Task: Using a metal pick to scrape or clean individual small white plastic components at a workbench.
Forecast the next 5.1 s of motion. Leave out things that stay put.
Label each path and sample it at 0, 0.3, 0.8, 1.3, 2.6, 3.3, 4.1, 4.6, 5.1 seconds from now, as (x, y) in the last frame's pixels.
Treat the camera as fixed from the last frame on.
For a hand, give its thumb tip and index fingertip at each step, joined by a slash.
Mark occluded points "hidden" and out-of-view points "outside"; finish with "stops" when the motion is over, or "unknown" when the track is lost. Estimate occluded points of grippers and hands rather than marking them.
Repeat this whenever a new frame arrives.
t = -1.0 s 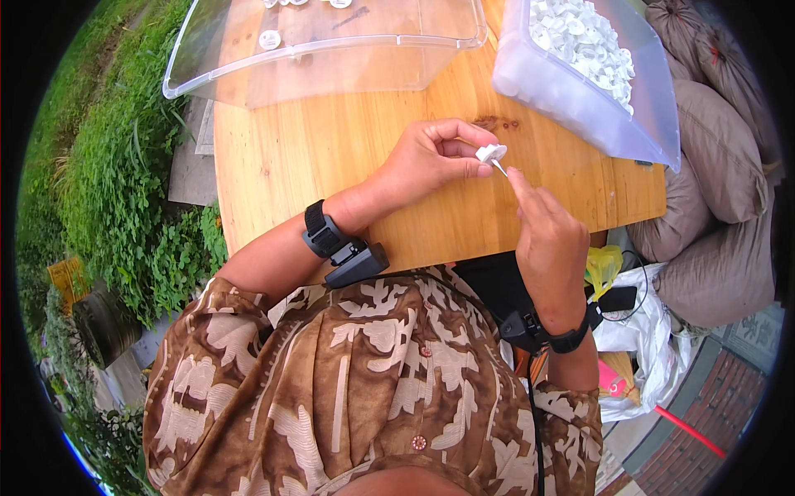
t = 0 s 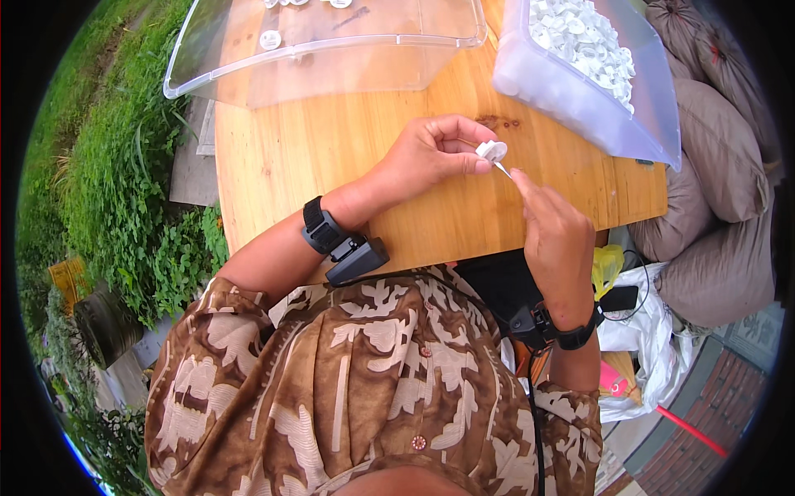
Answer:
small white plastic component: (492, 151) (491, 154) (487, 154) (497, 159) (487, 153) (494, 149) (513, 156) (525, 142) (498, 143)
metal pick with dark handle: (509, 176) (505, 171) (501, 173) (541, 171) (513, 158) (542, 166) (537, 161) (556, 147) (526, 147)
right hand: (537, 210)/(518, 173) (532, 206)/(514, 168) (526, 196)/(510, 169) (520, 180)/(529, 141) (491, 168)/(494, 144) (521, 175)/(530, 144) (517, 167)/(517, 145) (529, 152)/(534, 130) (501, 154)/(513, 124)

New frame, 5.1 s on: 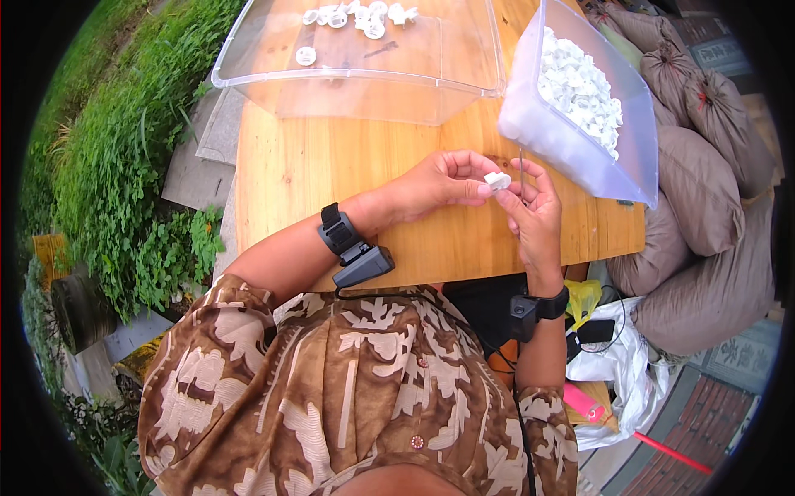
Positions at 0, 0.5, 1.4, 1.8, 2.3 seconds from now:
small white plastic component: (498, 181) (483, 165) stops
metal pick with dark handle: (522, 186) (505, 200) (493, 192) (495, 188) (488, 189)
left hand: (488, 187)/(499, 174) (475, 173)/(484, 158) (471, 177)/(480, 156) (479, 175)/(485, 154) (477, 177)/(479, 158)
right hand: (500, 190)/(513, 165) (511, 209)/(504, 213) (500, 213)/(493, 182) (502, 211)/(498, 176) (498, 209)/(491, 180)

